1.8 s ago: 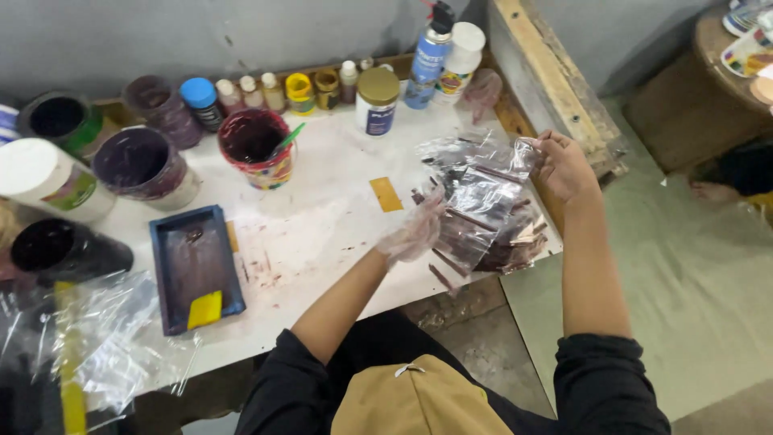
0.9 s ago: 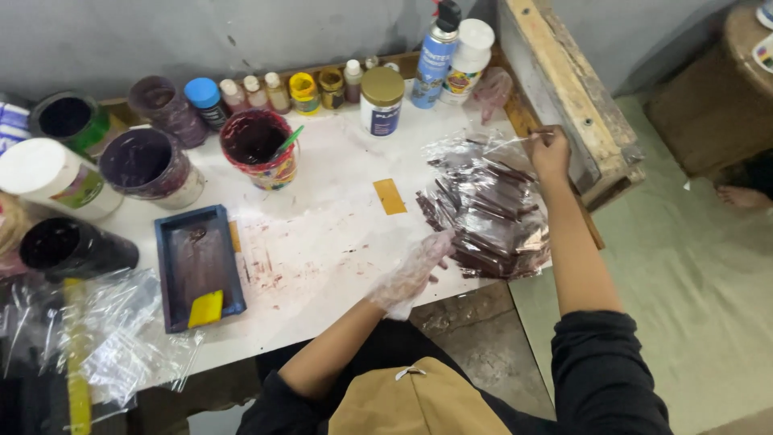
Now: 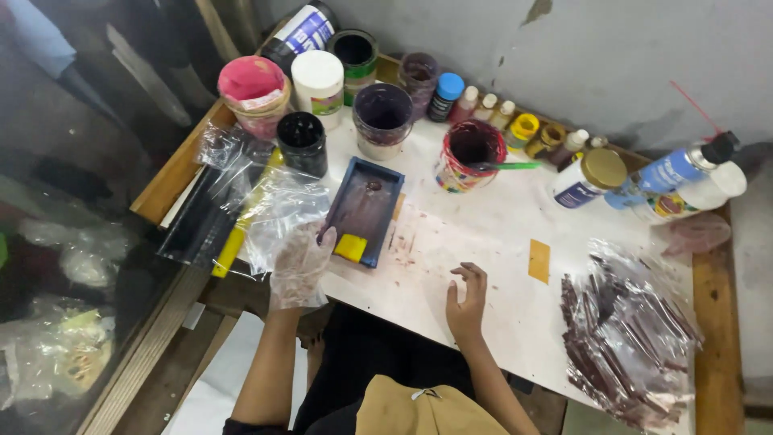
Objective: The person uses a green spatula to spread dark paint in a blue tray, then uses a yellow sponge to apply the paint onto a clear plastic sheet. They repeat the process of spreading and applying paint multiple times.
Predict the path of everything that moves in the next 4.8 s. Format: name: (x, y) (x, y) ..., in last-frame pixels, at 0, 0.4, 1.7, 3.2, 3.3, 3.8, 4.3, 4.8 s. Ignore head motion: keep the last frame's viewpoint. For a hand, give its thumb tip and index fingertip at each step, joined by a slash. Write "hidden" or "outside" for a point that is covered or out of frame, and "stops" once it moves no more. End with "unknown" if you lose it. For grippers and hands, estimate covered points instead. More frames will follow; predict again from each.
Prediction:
clear plastic strip: hidden hidden hidden (291, 221) (293, 221) (292, 222) (396, 231) (512, 270)
left hand: (336, 230)/(325, 226) (341, 228)/(324, 234) (293, 275)/(260, 261) (231, 331)/(208, 284) (231, 332)/(210, 284) (243, 341)/(223, 288) (310, 322)/(340, 274) (419, 302)/(469, 286)
right hand: (455, 282)/(454, 273) (467, 285)/(462, 279) (474, 284)/(471, 278) (303, 240)/(304, 225) (307, 242)/(307, 230) (306, 224)/(305, 223) (418, 240)/(417, 237) (511, 294)/(514, 290)

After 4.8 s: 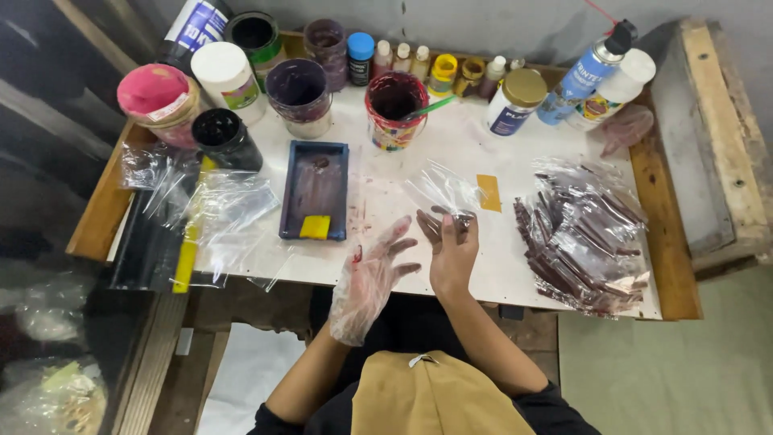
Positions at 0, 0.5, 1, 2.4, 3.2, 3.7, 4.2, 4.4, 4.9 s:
clear plastic strip: (442, 193) (430, 203) (406, 208) (423, 203) (422, 177) (434, 180) (425, 180) (428, 181) (419, 188)
left hand: (354, 246)/(405, 220) (337, 224)/(398, 205) (297, 175)/(374, 180) (360, 206)/(378, 180) (312, 171)/(346, 174) (409, 214)/(397, 173) (292, 241)/(299, 241) (275, 259)/(281, 257) (295, 258)/(293, 228)
right hand: (447, 216)/(449, 212) (465, 219)/(470, 220) (430, 235)/(436, 225) (453, 223)/(453, 217) (453, 217)/(453, 202) (462, 207)/(466, 189) (381, 202)/(381, 177) (373, 203)/(371, 181) (374, 213)/(372, 190)

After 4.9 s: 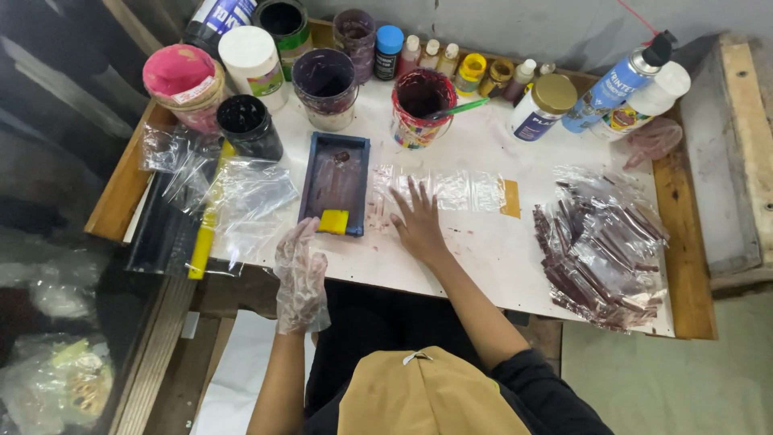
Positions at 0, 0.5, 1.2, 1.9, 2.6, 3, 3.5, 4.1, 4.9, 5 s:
blue screen-printing tray: (335, 184) (335, 184) (335, 184) (335, 184) (363, 181) (381, 190) (363, 194) (357, 193) (344, 206) (342, 205)
yellow sponge squeegee: (333, 221) (333, 221) (333, 221) (333, 221) (354, 220) (368, 227) (351, 237) (348, 240) (339, 247) (340, 246)
left hand: (315, 255)/(314, 224) (420, 244)/(395, 208) (425, 228)/(397, 194) (309, 208)/(294, 220) (327, 216)/(318, 228) (341, 213)/(333, 225) (318, 222)/(309, 228) (313, 223)/(302, 225) (306, 231)/(296, 238) (305, 231)/(296, 238)
right hand: (392, 212)/(391, 188) (477, 217)/(484, 198) (451, 220)/(462, 198) (428, 213)/(441, 186) (449, 216)/(460, 194) (432, 220)/(430, 197) (392, 214)/(395, 190) (441, 215)/(453, 187) (464, 216)/(467, 196) (469, 216)/(473, 197)

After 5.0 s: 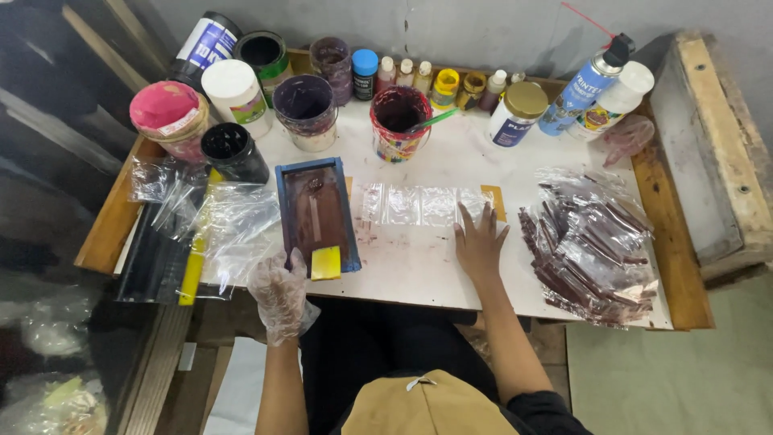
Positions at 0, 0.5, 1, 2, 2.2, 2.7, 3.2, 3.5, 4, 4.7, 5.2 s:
blue screen-printing tray: (318, 217) (329, 221) (333, 223) (339, 220) (332, 218) (327, 222) (327, 223) (323, 222) (320, 223) (355, 214) (365, 204)
yellow sponge squeegee: (326, 262) (335, 265) (337, 267) (342, 265) (336, 264) (332, 267) (334, 267) (331, 266) (329, 267) (358, 254) (368, 241)
left hand: (295, 252)/(286, 259) (306, 254)/(297, 260) (308, 253)/(299, 259) (313, 252)/(304, 258) (307, 253)/(298, 259) (303, 257)/(293, 263) (304, 257)/(295, 263) (302, 256)/(293, 263) (301, 255)/(290, 261) (333, 241)/(325, 247) (346, 227)/(337, 235)
right hand: (457, 226)/(459, 207) (449, 225)/(449, 208) (452, 227)/(455, 207) (443, 237)/(447, 214) (430, 236)/(435, 210) (398, 235)/(404, 212) (399, 234)/(403, 210) (374, 238)/(378, 211) (358, 245)/(358, 220) (395, 236)/(396, 211) (391, 238)/(392, 209)

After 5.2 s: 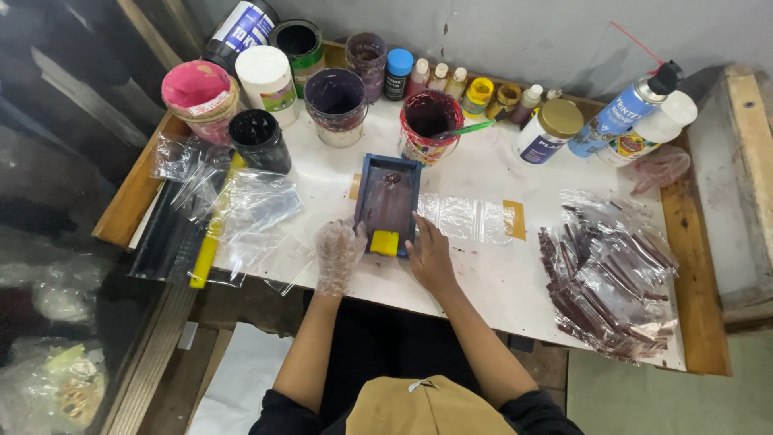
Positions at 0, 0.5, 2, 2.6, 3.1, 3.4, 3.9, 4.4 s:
yellow sponge squeegee: (384, 243) (384, 243) (389, 223) (391, 184) (397, 191) (392, 195) (390, 233) (390, 203)
left hand: (363, 226)/(353, 233) (364, 225)/(352, 233) (366, 210)/(360, 201) stops
right hand: (407, 242)/(412, 213) (407, 243)/(411, 212) (398, 232)/(399, 223) (397, 189)/(399, 188) (405, 195)/(404, 190) (401, 203)/(398, 198) (402, 236)/(398, 234) (402, 213)/(396, 205)

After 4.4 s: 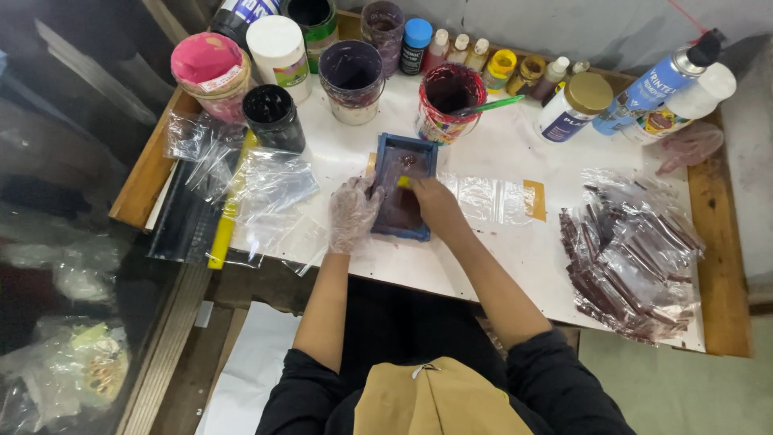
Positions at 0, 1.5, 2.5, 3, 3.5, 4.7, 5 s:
yellow sponge squeegee: (405, 182) (400, 218) (402, 182) (408, 171) (407, 187) (401, 197) (396, 210)
right hand: (417, 193)/(411, 185) (412, 221)/(409, 220) (413, 193)/(409, 188) (417, 178)/(412, 175) (419, 194)/(414, 195) (410, 205)/(409, 205) (406, 219)/(401, 220)

